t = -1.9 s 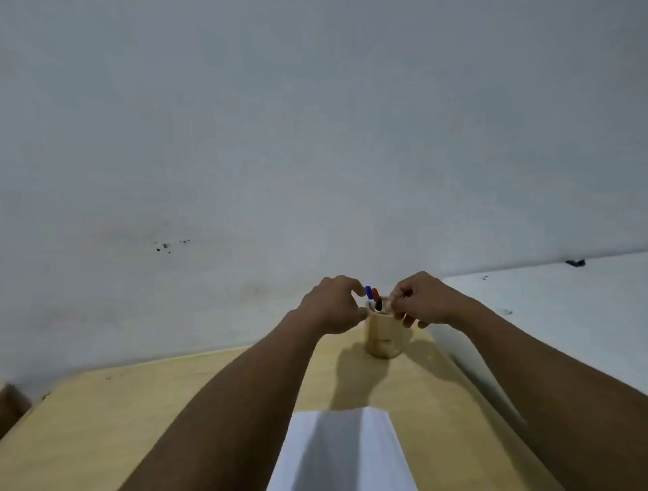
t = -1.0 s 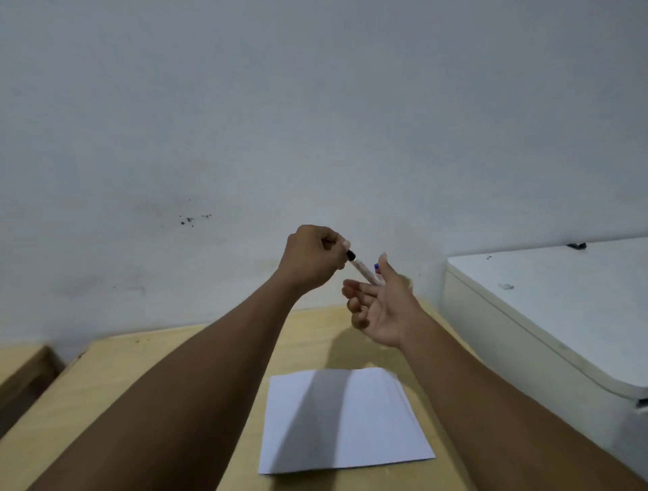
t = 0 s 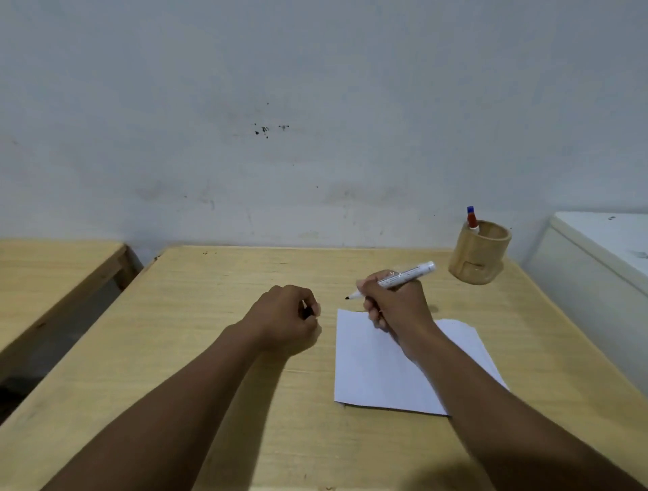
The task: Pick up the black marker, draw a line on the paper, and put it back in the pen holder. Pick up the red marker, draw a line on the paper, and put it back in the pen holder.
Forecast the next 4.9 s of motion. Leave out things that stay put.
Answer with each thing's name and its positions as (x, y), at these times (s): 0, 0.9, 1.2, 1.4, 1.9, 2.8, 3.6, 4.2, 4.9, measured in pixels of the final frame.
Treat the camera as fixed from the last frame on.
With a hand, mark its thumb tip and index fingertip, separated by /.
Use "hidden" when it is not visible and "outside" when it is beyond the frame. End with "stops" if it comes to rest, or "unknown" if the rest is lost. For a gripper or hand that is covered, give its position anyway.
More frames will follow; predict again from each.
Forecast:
black marker: (392, 280) (372, 302) (395, 284) (427, 260) (480, 198) (486, 201) (478, 229) stops
red marker: (474, 227) (474, 227) (474, 227) (474, 227) (474, 227) (474, 227) (466, 207) (458, 186) (391, 276)
black marker cap: (307, 312) (309, 315) (308, 312) (308, 290) (415, 197) hidden (477, 219) stops
red marker cap: (472, 220) (472, 220) (472, 220) (472, 220) (472, 220) (472, 220) (456, 194) (439, 168) (361, 258)
left hand: (311, 321)/(316, 320) (345, 347)/(326, 300) (336, 332)/(323, 307) (320, 297)/(319, 299) (419, 186)/(419, 202) (475, 173)/(463, 182) (466, 220)/(471, 220) (449, 151)/(441, 167) (315, 310)/(318, 316)
right hand: (360, 285)/(367, 289) (342, 311)/(349, 318) (365, 287)/(365, 294) (391, 253)/(398, 260) (453, 191)/(448, 197) (549, 193)/(541, 213) (515, 236)/(508, 242) (464, 162)/(422, 192) (360, 273)/(364, 293)

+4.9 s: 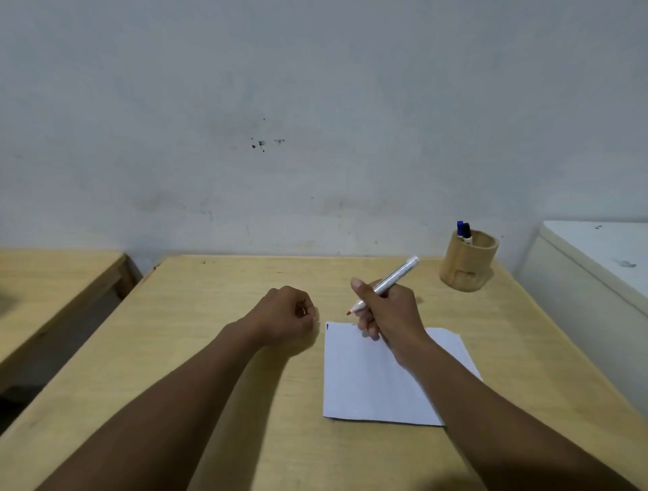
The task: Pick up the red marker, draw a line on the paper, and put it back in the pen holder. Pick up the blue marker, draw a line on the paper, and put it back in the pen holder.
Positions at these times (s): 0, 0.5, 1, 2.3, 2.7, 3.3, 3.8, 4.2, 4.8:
red marker: (384, 285) (367, 308) (362, 311) (490, 210) (473, 202) (461, 233) stops
blue marker: (461, 235) (461, 235) (461, 235) (461, 235) (461, 235) (459, 216) (456, 198) (392, 236) (380, 307)
red marker cap: (354, 269) (310, 320) (310, 320) (439, 208) (447, 189) (460, 227) stops
blue marker cap: (461, 228) (461, 228) (461, 228) (461, 228) (461, 228) (451, 200) (441, 172) (317, 223) (305, 319)
left hand: (310, 318)/(313, 325) (334, 354)/(319, 314) (335, 353)/(320, 312) (441, 198)/(444, 211) (450, 173)/(446, 187) (445, 224)/(459, 217) (444, 168)/(437, 178) (314, 217)/(317, 241) (309, 330)/(305, 327)
right hand: (353, 282)/(358, 302) (329, 319)/(342, 322) (327, 325)/(338, 329) (462, 198)/(454, 206) (519, 186)/(509, 217) (508, 229)/(505, 239) (462, 191)/(438, 227) (380, 223)/(373, 233) (346, 311)/(352, 318)

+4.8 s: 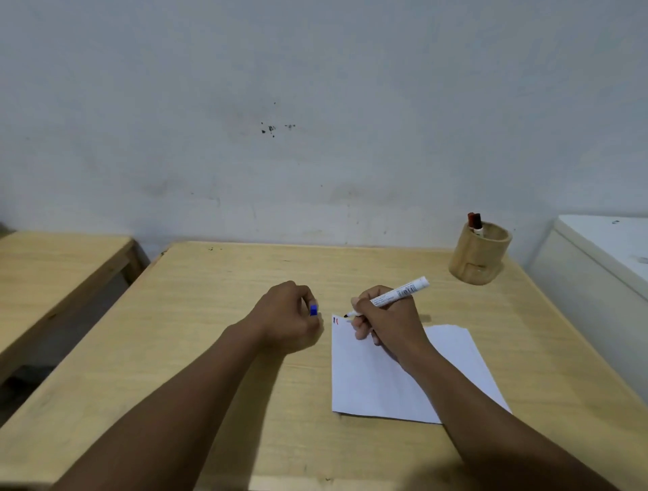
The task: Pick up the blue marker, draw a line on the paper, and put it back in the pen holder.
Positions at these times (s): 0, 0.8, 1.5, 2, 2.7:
blue marker: (389, 298) (379, 303) (381, 299) (451, 230) (512, 199)
blue marker cap: (313, 308) (313, 312) (313, 312) (339, 247) (462, 199)
left hand: (316, 319)/(312, 316) (331, 345)/(322, 303) (334, 344)/(324, 303) (343, 253)/(340, 254) (460, 200)/(460, 205)
right hand: (354, 300)/(360, 308) (344, 311)/(352, 315) (346, 308)/(352, 314) (426, 227)/(418, 230) (482, 190)/(477, 200)

